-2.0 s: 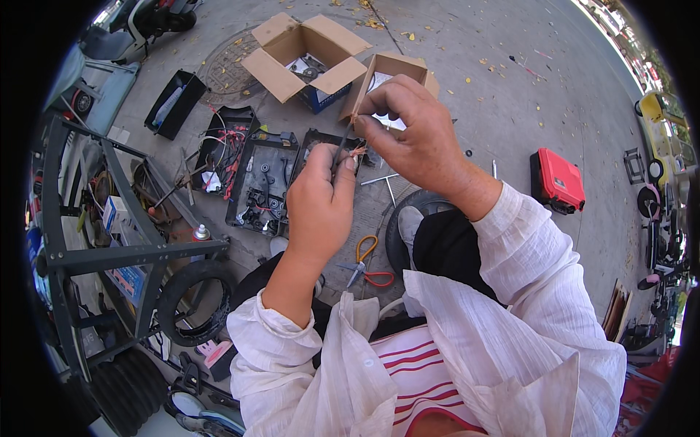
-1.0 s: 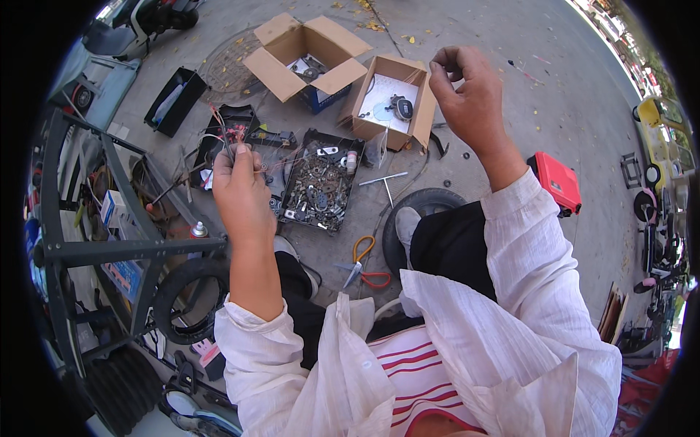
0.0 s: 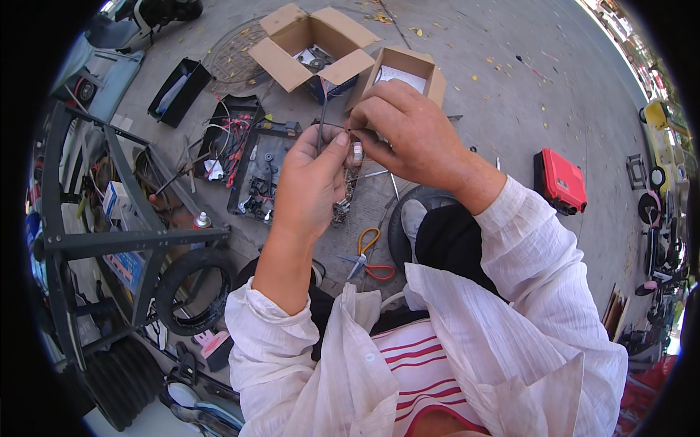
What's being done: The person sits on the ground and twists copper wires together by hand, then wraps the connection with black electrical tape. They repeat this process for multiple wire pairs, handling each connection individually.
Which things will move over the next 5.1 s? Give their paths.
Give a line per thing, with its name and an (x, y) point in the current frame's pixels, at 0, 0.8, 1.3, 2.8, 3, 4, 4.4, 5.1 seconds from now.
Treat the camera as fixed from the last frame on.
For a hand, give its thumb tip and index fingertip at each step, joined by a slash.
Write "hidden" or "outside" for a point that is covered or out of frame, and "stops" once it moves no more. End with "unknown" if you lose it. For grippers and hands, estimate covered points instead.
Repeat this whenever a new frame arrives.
black insulated wire: (322, 122) (307, 124) (319, 122) hidden hidden (337, 140) (339, 146) (256, 127)
bundle of copper strands: (350, 153) (334, 150) (344, 157) hidden hidden (350, 156) (356, 149) (283, 154)
left hand: (341, 133)/(344, 137) (322, 127)/(328, 129) (336, 133)/(338, 140) (335, 151)/(338, 151) (346, 152)/(349, 151) (343, 159)/(350, 161) (346, 158)/(347, 160) (279, 132)/(284, 136)
right hand: (361, 140)/(365, 124) (343, 147)/(341, 118) (356, 139)/(359, 116) (352, 141)/(338, 102) (352, 137)/(337, 108) (364, 121)/(365, 111) (362, 127)/(366, 125) (422, 79)/(422, 78)

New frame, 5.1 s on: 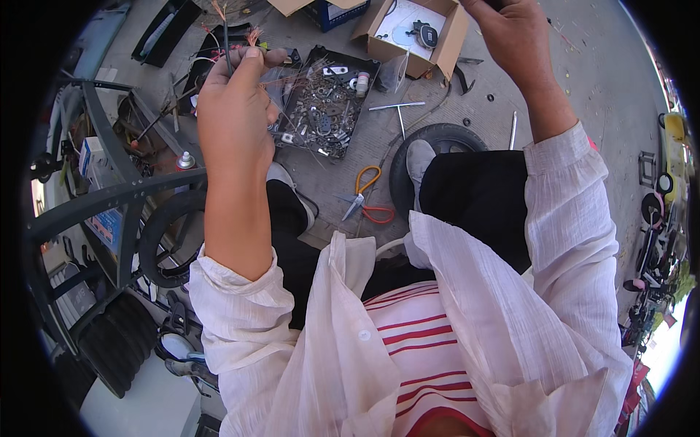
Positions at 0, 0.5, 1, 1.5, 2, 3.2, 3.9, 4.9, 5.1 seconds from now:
black insulated wire: (226, 46) (306, 40) (324, 49) (337, 47) (356, 48) (324, 43) (303, 40) (352, 40) (357, 43)
bundle of copper strands: (262, 76) (342, 66) (356, 73) (367, 74) (372, 83) (351, 73) (329, 88) (376, 55) (380, 61)
left hand: (257, 49)/(265, 55) (335, 50)/(338, 57) (348, 62)/(352, 68) (359, 68)/(358, 74) (364, 74)/(370, 84) (351, 55)/(349, 61) (319, 54)/(323, 62) (368, 62)/(371, 67) (372, 70)/(372, 73)
right hand: outside (364, 65)/(361, 50) (381, 31)/(380, 3) (385, 21)/outside (403, 5)/outside (379, 26)/(383, 16) outside (392, 1)/(387, 3) (389, 7)/(380, 9)

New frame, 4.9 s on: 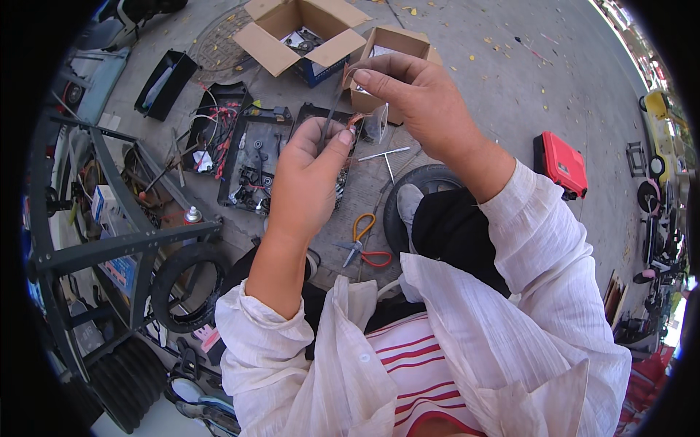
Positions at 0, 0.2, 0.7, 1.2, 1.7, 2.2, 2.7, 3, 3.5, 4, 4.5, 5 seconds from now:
black insulated wire: (331, 114) (336, 115) (349, 113) (321, 116) (262, 117) (212, 110) (311, 109) (317, 110) (335, 114) (279, 111) (259, 115) (288, 112)
bundle of copper strands: (352, 123) (356, 127) (365, 131) (338, 158) (297, 144) (253, 130) (334, 141) (335, 128) (351, 123) (315, 143) (306, 139) (324, 141)
left hand: (346, 131)/(350, 134) (350, 137)/(352, 139) (357, 136)/(359, 140) (329, 140)/(335, 143) (271, 120)/(281, 126) (226, 115)/(234, 116) (323, 115)/(330, 120) (331, 119)/(334, 121) (343, 130)/(349, 132) (292, 121)/(300, 122) (276, 122)/(283, 125) (307, 121)/(309, 133)
right hand: (358, 77)/(357, 75) (357, 84)/(352, 81) (365, 72)/(366, 74) (426, 26)/(420, 25) (378, 73)/(380, 64) (390, 65)/(393, 59) (344, 106)/(347, 99) (346, 97)/(350, 92) (361, 75)/(353, 73) (356, 110)/(360, 112) (345, 175)/(352, 170) (337, 115)/(342, 114)

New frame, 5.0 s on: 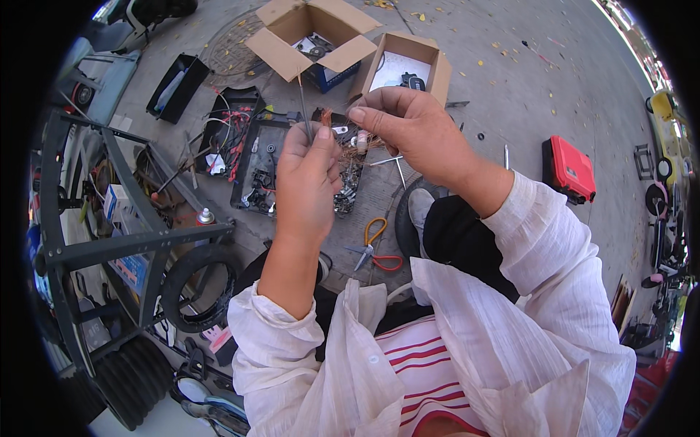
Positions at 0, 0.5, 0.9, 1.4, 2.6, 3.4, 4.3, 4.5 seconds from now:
black insulated wire: (305, 116) (328, 114) (348, 123) (353, 126) (304, 123) (324, 122) (351, 127) (320, 130)
bundle of copper strands: (340, 144) (350, 146) (363, 144) (362, 153) (332, 163) (345, 153) (361, 146) (337, 173)
left hand: (323, 126)/(325, 137) (341, 128)/(345, 135) (357, 142)/(359, 144) (354, 143)/(356, 147) (314, 129)/(324, 138) (336, 134)/(341, 135) (351, 146)/(358, 151) (328, 144)/(331, 152)
right hand: (353, 120)/(357, 119) (356, 121)/(359, 121) (370, 93)/(370, 90) (387, 108)/(391, 97) (357, 130)/(365, 118) (377, 92)/(371, 64) (404, 59)/(407, 53) (461, 31)/(462, 27)

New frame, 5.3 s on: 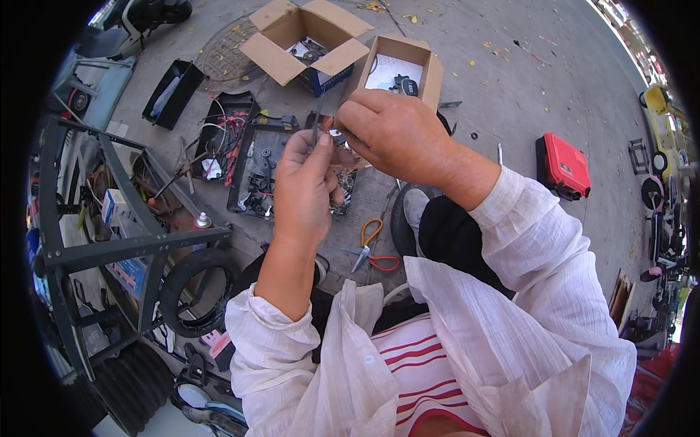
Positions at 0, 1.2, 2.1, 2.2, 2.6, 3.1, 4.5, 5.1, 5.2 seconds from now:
black insulated wire: (316, 123) (335, 128) (294, 139) (265, 136) (297, 120) (309, 121) (327, 125) (292, 119) (297, 120)
bundle of copper strands: (336, 162) (348, 165) (320, 173) (302, 167) (327, 154) (339, 156) (352, 167) (330, 155) (334, 154)
left hand: (324, 133)/(331, 139) (342, 144)/(343, 147) (302, 148)/(306, 154) (281, 143)/(285, 149) (307, 129)/(318, 129) (325, 128)/(335, 131) (342, 142)/(344, 149) (315, 129)/(323, 137) (317, 128)/(325, 137)
right hand: (348, 143)/(348, 124) (363, 99)/(364, 89) (444, 34)/(440, 35) (486, 24)/(479, 23) (359, 126)/(355, 117) (349, 124)/(346, 115) (359, 138)/(351, 125) (367, 95)/(363, 100) (356, 117)/(355, 119)

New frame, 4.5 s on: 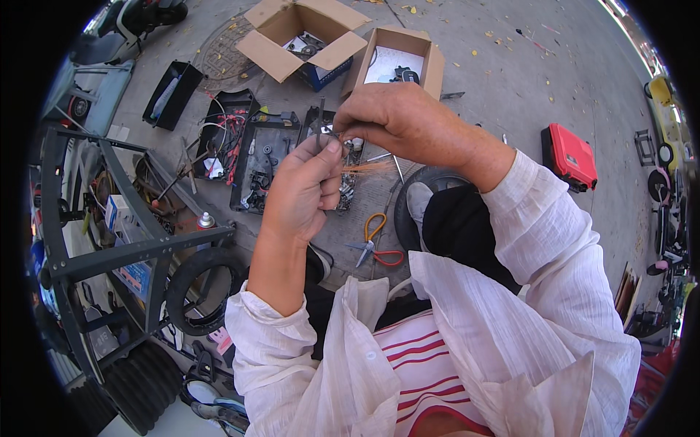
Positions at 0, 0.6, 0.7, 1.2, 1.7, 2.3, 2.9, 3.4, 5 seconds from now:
black insulated wire: (319, 125) (283, 121) (288, 122) (310, 124) (313, 141) (287, 165) (273, 163) (271, 133) (337, 108)
bundle of copper strands: (346, 167) (324, 155) (328, 154) (339, 148) (343, 167) (310, 148) (307, 153) (320, 147) (334, 164)
left hand: (335, 142)/(338, 149) (307, 129)/(316, 137) (309, 128)/(318, 137) (330, 131)/(331, 140) (327, 147)/(335, 150) (278, 127)/(291, 126) (255, 127)/(265, 126) (274, 121)/(290, 121) (326, 167)/(333, 170)
right hand: (352, 137)/(344, 124) (359, 92)/(356, 97) (347, 116)/(348, 117) (336, 122)/(336, 120) (344, 139)/(334, 127) (337, 166)/(341, 167) (355, 170)/(367, 180) (329, 160)/(326, 156) (381, 77)/(373, 73)

